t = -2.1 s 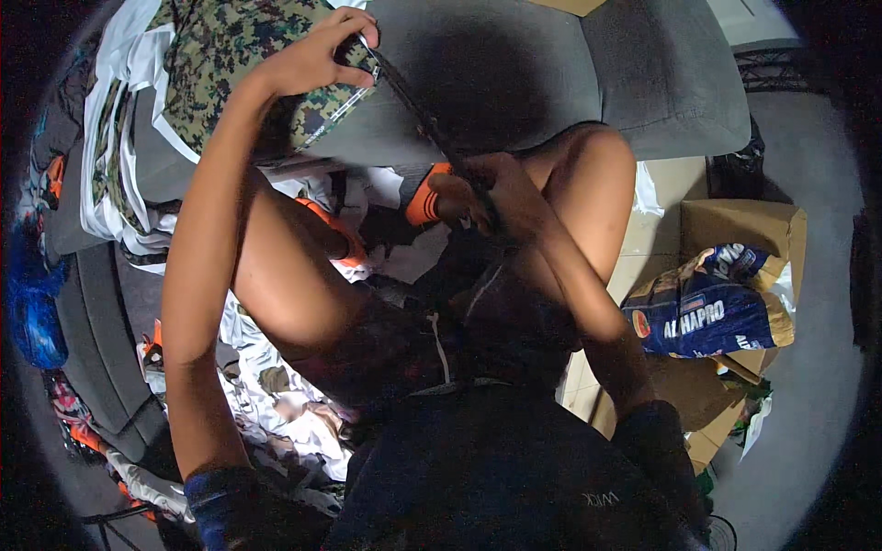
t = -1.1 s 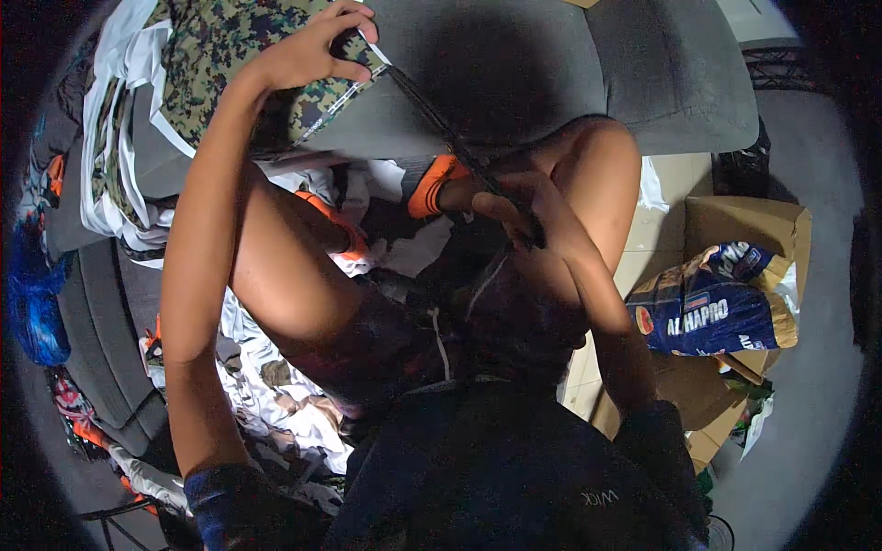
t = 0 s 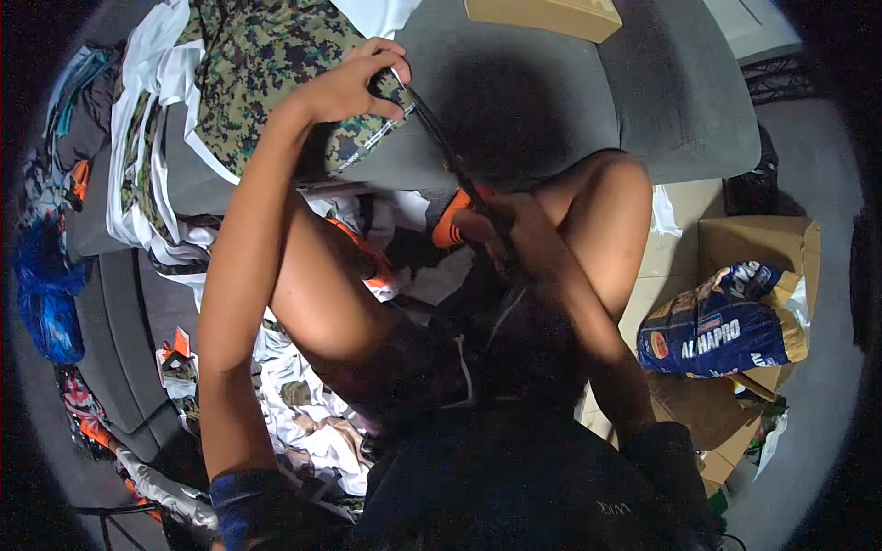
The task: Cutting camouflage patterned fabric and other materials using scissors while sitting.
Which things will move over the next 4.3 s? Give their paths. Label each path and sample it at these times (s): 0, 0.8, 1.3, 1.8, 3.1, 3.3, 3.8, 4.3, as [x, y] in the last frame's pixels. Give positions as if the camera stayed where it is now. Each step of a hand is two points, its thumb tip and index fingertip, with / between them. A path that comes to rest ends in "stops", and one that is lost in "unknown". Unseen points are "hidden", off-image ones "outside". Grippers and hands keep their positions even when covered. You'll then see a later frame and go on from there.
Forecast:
right hand: [462, 223]/[477, 244] [459, 221]/[471, 237] [453, 221]/[470, 242] [454, 224]/[470, 236] [453, 208]/[462, 231] [445, 209]/[462, 228] [446, 204]/[470, 230] [447, 208]/[475, 233]

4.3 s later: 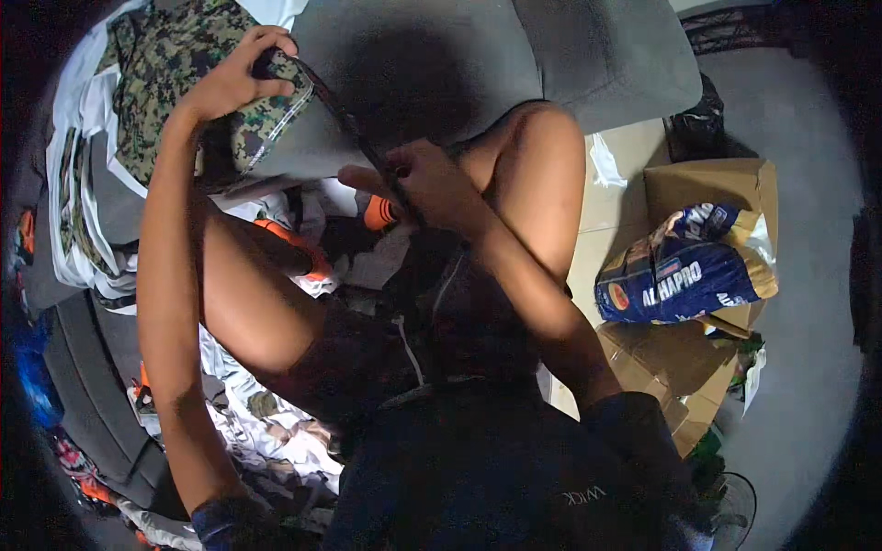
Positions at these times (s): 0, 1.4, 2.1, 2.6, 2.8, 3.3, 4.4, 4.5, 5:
large black scissors: [360, 139] [351, 131] [353, 138] [355, 136] [352, 130] [345, 121] [351, 126] [349, 127] [340, 115]
left hand: [282, 87]/[290, 56] [286, 89]/[283, 51] [285, 87]/[289, 47] [285, 91]/[288, 48] [288, 90]/[288, 44] [289, 94]/[280, 43] [287, 89]/[280, 40] stops
right hand: [358, 186]/[393, 207] [348, 178]/[383, 201] [352, 180]/[380, 203] [355, 182]/[385, 208] [359, 185]/[378, 204] [343, 164]/[379, 196] [353, 172]/[397, 201] [349, 162]/[391, 193] [345, 151]/[379, 176]

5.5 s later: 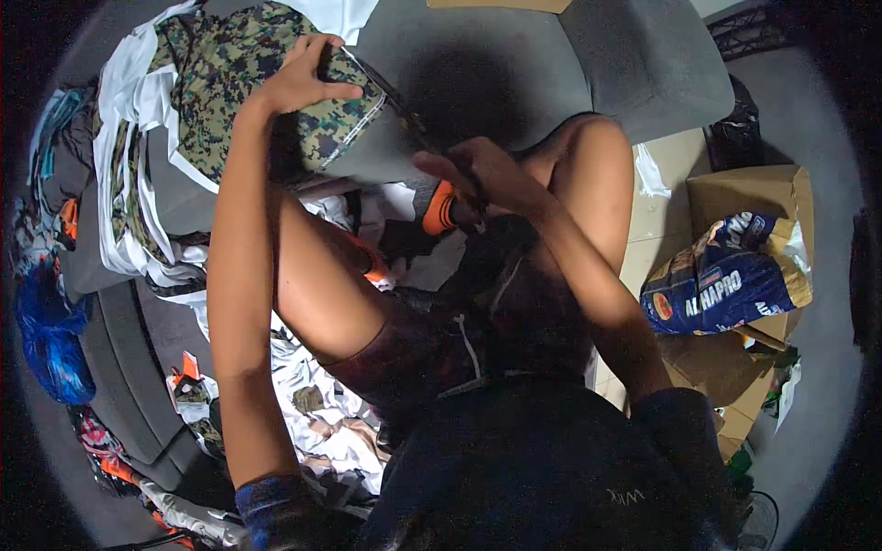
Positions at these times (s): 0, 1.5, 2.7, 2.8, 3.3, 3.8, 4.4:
large black scissors: [419, 129] [399, 108] [399, 103] [401, 99] [395, 94] [397, 95] [402, 99]
left hand: [352, 90]/[340, 46] [354, 86]/[336, 37] [336, 71]/[323, 32] [339, 76]/[326, 31] stops
right hand: [423, 170]/[453, 193] [400, 136]/[440, 164] [400, 127]/[432, 157] [402, 127]/[436, 157] [390, 119]/[435, 150] [389, 115]/[437, 144] [396, 120]/[440, 153]

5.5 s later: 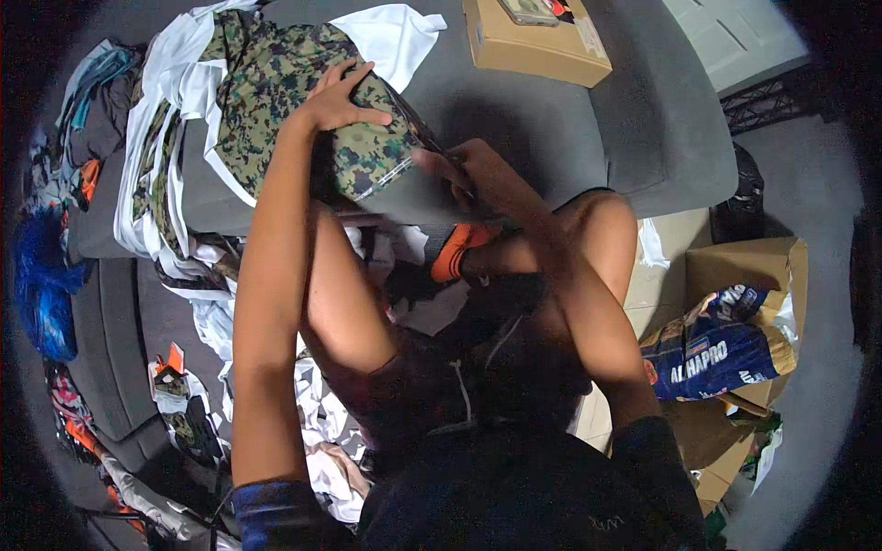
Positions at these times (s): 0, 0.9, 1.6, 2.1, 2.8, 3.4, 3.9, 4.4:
large black scissors: [425, 138] [450, 259] [474, 202] [426, 100] [423, 85] stops
camouflage fabric: [289, 99] [282, 109] [284, 127] [279, 123] stops
white panel door: [736, 41] [736, 41] [736, 41] [736, 41] outside outside outside hidden
left hand: [386, 122]/[372, 64] [367, 126]/[338, 82] [349, 150]/[354, 131] [358, 148]/[367, 123] [411, 99]/[397, 83] [409, 113]/[408, 102] [416, 101]/[416, 73] [402, 189]/[402, 161]
right hand: [428, 165]/[460, 196] [449, 310]/[460, 321] [465, 244]/[483, 263] [435, 121]/[463, 124] unknown

